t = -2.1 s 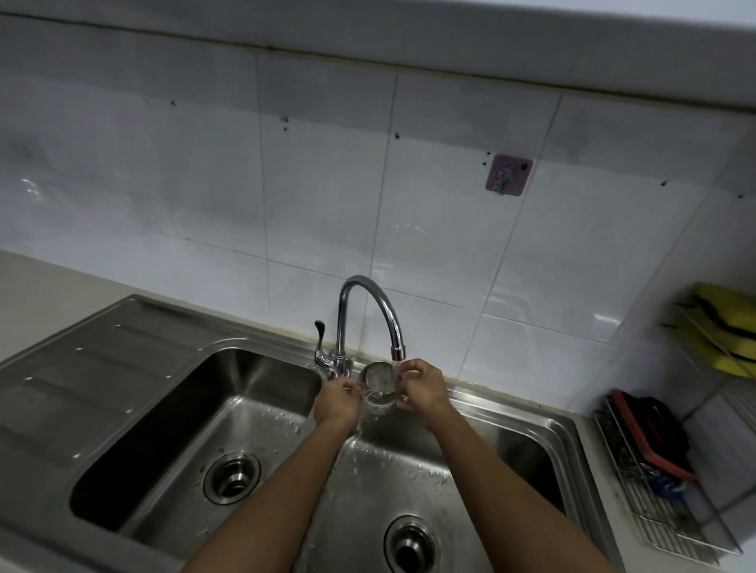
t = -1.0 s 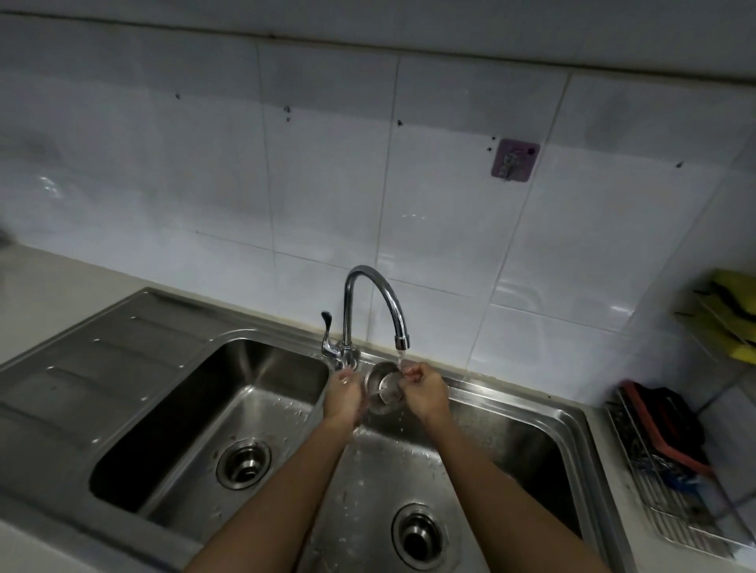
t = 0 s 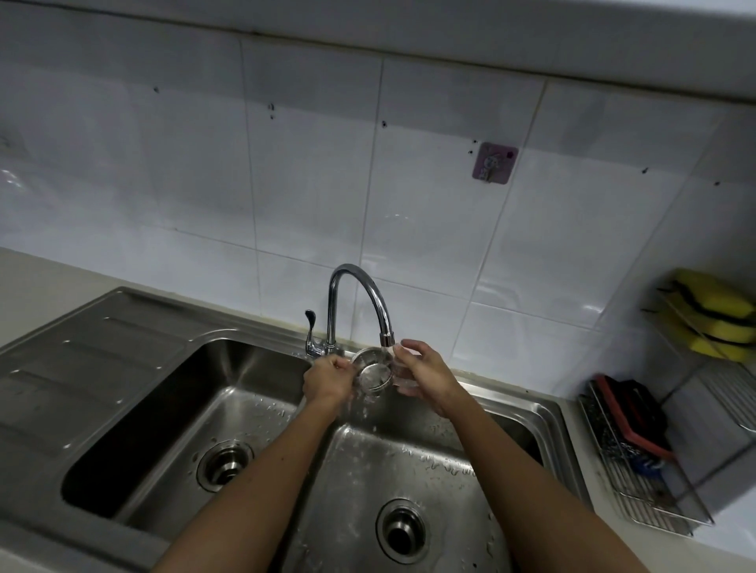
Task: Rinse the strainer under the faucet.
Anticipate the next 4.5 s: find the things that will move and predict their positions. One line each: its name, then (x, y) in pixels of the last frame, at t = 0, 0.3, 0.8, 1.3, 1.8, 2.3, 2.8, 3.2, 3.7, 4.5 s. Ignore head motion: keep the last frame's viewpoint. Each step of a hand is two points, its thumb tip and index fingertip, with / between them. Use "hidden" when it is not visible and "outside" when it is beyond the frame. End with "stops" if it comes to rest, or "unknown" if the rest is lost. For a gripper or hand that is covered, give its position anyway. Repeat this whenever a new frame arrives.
perforated steel sink strainer: (373, 370) (366, 368) (371, 370) (371, 376) (385, 374) (384, 362) (407, 367) (387, 380) (382, 406) (472, 537)
left hand: (357, 364)/(355, 367) (350, 362)/(349, 370) (351, 368)/(350, 372) (350, 372)/(348, 373) (362, 362)/(357, 369) (363, 352)/(359, 358) (386, 372)/(386, 357) (363, 398)/(365, 385) (362, 426)/(363, 422) (460, 540)/(461, 532)
right hand: (392, 347)/(395, 345) (393, 362)/(396, 368) (405, 372)/(407, 371) (406, 362)/(394, 374) (400, 374)/(398, 376) (392, 374)/(397, 366) (418, 379)/(422, 375) (405, 399)/(407, 391) (410, 428)/(404, 422) (491, 545)/(486, 550)

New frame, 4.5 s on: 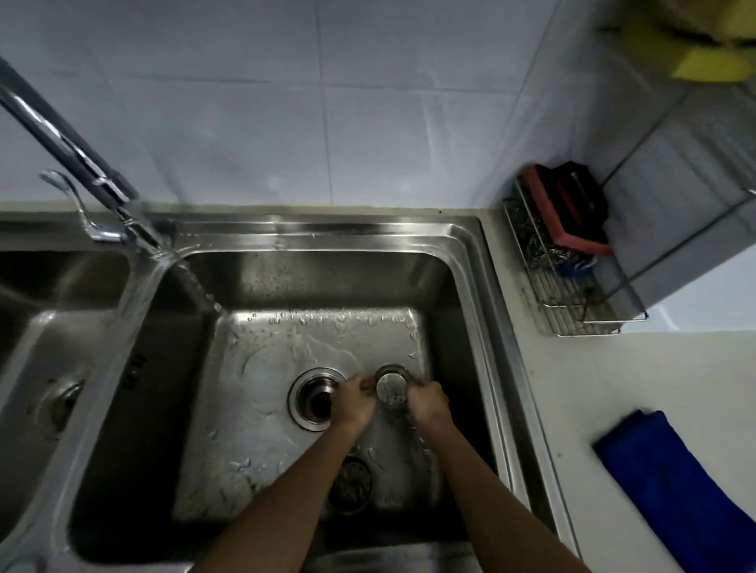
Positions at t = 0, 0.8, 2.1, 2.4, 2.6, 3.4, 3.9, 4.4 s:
perforated steel sink strainer with handle: (351, 482) (352, 485) (201, 229) (198, 231) (201, 233) (130, 271) (148, 259) (164, 252)
left hand: (377, 396)/(380, 386) (323, 484)/(319, 478) (142, 239)/(148, 218) (159, 241)/(162, 210) (160, 255)/(164, 214) (95, 282)/(88, 258) (115, 287)/(102, 244) (113, 267)/(109, 230)
right hand: (409, 392)/(407, 394) (364, 471)/(376, 453) (240, 234)/(237, 222) (227, 232)/(232, 223) (229, 241)/(239, 231) (166, 259)/(141, 252) (189, 257)/(166, 242) (194, 251)/(191, 237)

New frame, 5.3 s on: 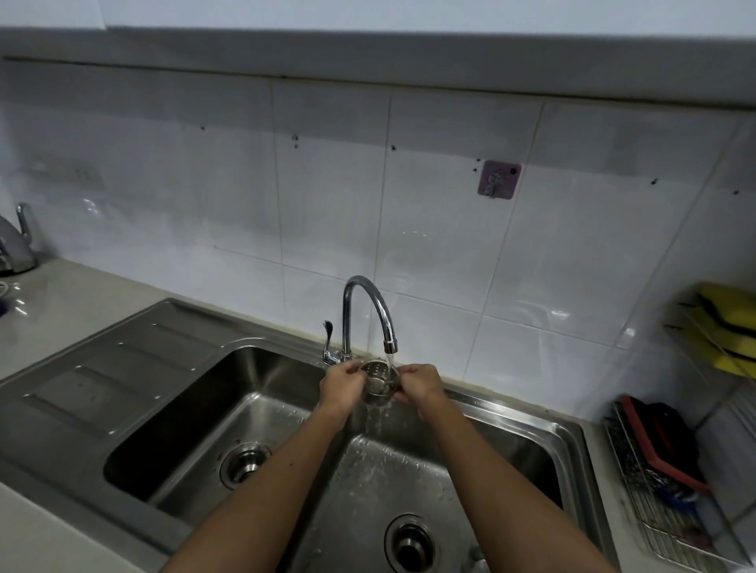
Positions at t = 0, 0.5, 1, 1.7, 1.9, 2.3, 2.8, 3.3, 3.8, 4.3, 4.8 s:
perforated steel sink strainer with handle: (378, 382) (385, 376) (400, 373) (380, 378) (374, 378) (397, 377) (406, 387) (396, 381) (394, 372) (385, 391) (389, 392)
left hand: (364, 376)/(368, 362) (367, 372)/(370, 359) (379, 360)/(391, 380) (368, 375)/(376, 388) (361, 381)/(372, 388) (372, 378)/(379, 373) (394, 387)/(407, 378) (371, 368)/(382, 358) (376, 372)/(393, 357) (361, 371)/(365, 378) (371, 393)/(372, 389)
right hand: (393, 381)/(388, 377) (398, 378)/(395, 370) (422, 384)/(413, 376) (400, 381)/(389, 377) (391, 384)/(384, 378) (409, 380)/(413, 370) (415, 396)/(419, 389) (410, 380)/(414, 376) (405, 377)/(404, 377) (397, 394)/(402, 389) (404, 391)/(407, 376)

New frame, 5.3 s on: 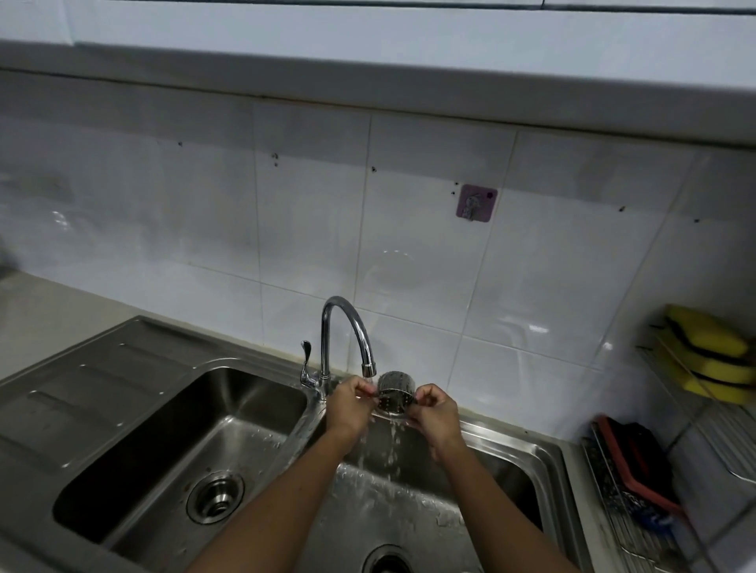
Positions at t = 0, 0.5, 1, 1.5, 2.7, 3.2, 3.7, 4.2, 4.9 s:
perforated steel sink strainer with handle: (395, 393) (363, 393) (346, 407) (378, 401) (355, 405) (363, 401) (390, 421) (443, 476) outside
left hand: (375, 404)/(375, 395) (347, 405)/(346, 398) (332, 397)/(331, 399) (360, 406)/(361, 388) (339, 401)/(343, 388) (346, 401)/(348, 388) (361, 434)/(367, 428) (415, 488)/(417, 482) outside
right hand: (407, 421)/(413, 402) (382, 411)/(381, 395) (363, 403)/(363, 392) (396, 403)/(394, 390) (373, 407)/(374, 394) (379, 408)/(382, 393) (413, 436)/(409, 422) (462, 496)/(459, 477) outside

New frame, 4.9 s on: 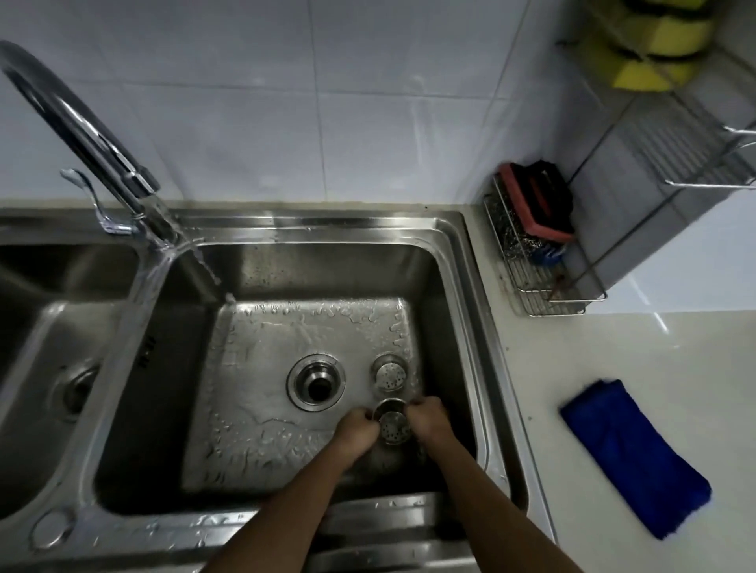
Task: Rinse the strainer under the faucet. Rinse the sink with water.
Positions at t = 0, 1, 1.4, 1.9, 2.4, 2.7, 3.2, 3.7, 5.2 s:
chrome gooseneck faucet spout: (35, 80) (35, 80) (35, 80) (35, 80) (35, 80) (35, 80) (35, 80) (35, 80) outside
chrome faucet lever: (89, 195) (89, 195) (80, 188) hidden hidden hidden (84, 224) (77, 202) outside
left hand: (373, 429)/(380, 429) (124, 409)/(88, 371) (115, 412)/(82, 372) (115, 410)/(80, 371) (113, 408)/(80, 370) (113, 408)/(74, 369) (123, 413)/(70, 368) (109, 411)/(57, 370) outside
right hand: (408, 409)/(405, 414) (155, 341)/(156, 301) (73, 251)/(57, 201) (75, 234)/(60, 165) (81, 247)/(50, 173) (82, 254)/(52, 176) (79, 255)/(52, 179) (90, 248)/(61, 175) outside

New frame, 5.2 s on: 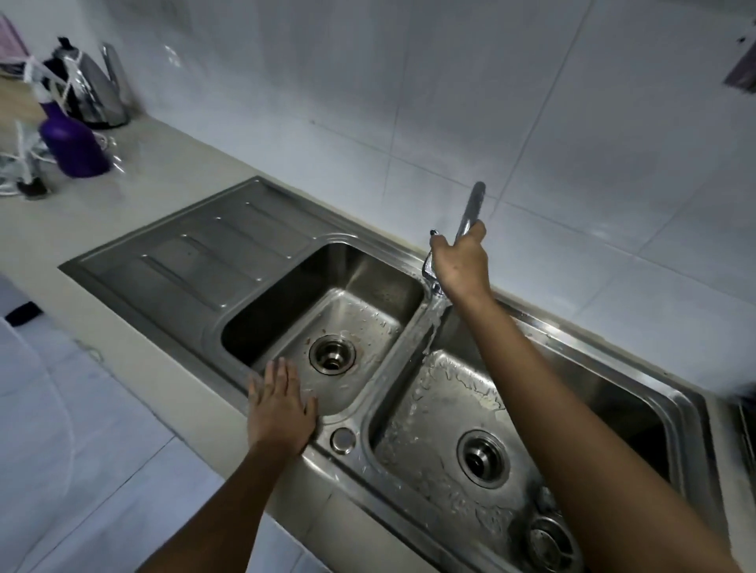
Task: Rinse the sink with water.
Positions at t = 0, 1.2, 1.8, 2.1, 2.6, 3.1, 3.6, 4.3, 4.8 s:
chrome gooseneck faucet spout: (475, 201) (436, 169) (436, 169) (436, 169) (439, 177) (479, 202) (506, 193) stops
left hand: (316, 387)/(290, 355) (304, 381)/(270, 355) (303, 382)/(268, 356) (303, 381)/(268, 356) (307, 383)/(273, 357) (387, 410)/(377, 366) (397, 400)/(387, 360) (380, 394)/(384, 352) (383, 394)/(385, 351)
right hand: (437, 234)/(468, 221) (371, 246)/(358, 258) (383, 218)/(362, 243) (389, 197)/(378, 197) (392, 193)/(382, 200) (462, 225)/(459, 231) (501, 233)/(526, 196) (417, 255)/(433, 225) (411, 272)/(431, 233)

